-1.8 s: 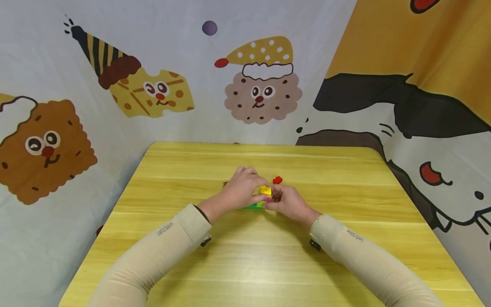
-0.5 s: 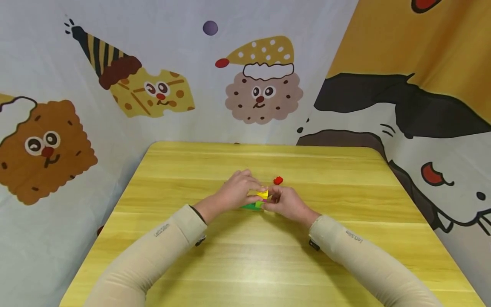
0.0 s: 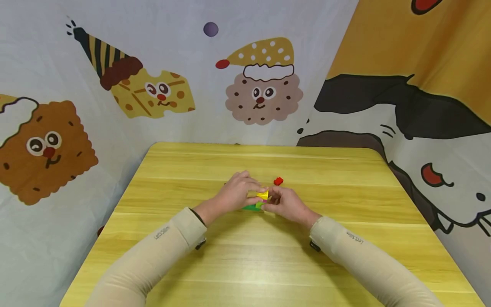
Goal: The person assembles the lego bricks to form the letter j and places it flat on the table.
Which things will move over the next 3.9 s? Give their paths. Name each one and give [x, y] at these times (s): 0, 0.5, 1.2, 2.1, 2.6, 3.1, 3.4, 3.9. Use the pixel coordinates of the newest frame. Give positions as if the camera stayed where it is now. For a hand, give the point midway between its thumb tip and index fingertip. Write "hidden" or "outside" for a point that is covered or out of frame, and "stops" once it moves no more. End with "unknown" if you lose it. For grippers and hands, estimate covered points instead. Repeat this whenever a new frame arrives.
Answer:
left hand: [266, 197] [268, 198] [236, 177] [232, 187] stops

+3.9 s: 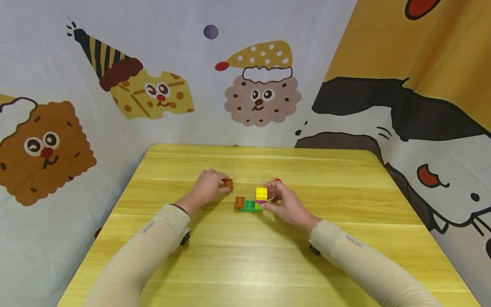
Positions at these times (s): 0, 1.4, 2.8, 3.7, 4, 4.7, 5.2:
brown square lego brick: [229, 183] [262, 186] stops
left hand: [231, 186] [265, 190] stops

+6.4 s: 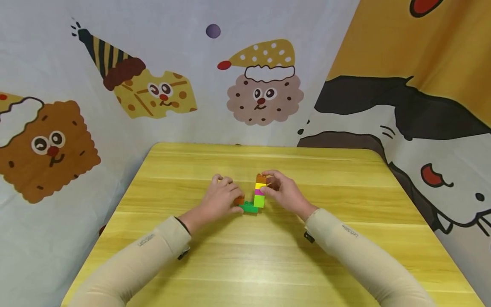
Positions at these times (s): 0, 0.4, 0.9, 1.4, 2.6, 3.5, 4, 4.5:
yellow square lego brick: [260, 186] [262, 199] stops
brown square lego brick: [261, 179] [262, 194] stops
green, brown, lime and pink lego assembly: [252, 206] [253, 222] stops
left hand: [244, 206] [247, 222] [248, 225] [249, 222] [250, 217] [245, 210] [243, 210] [239, 206]
right hand: [262, 182] [263, 197] [264, 200] [265, 198] [265, 197] [266, 197] [269, 196] [276, 195]

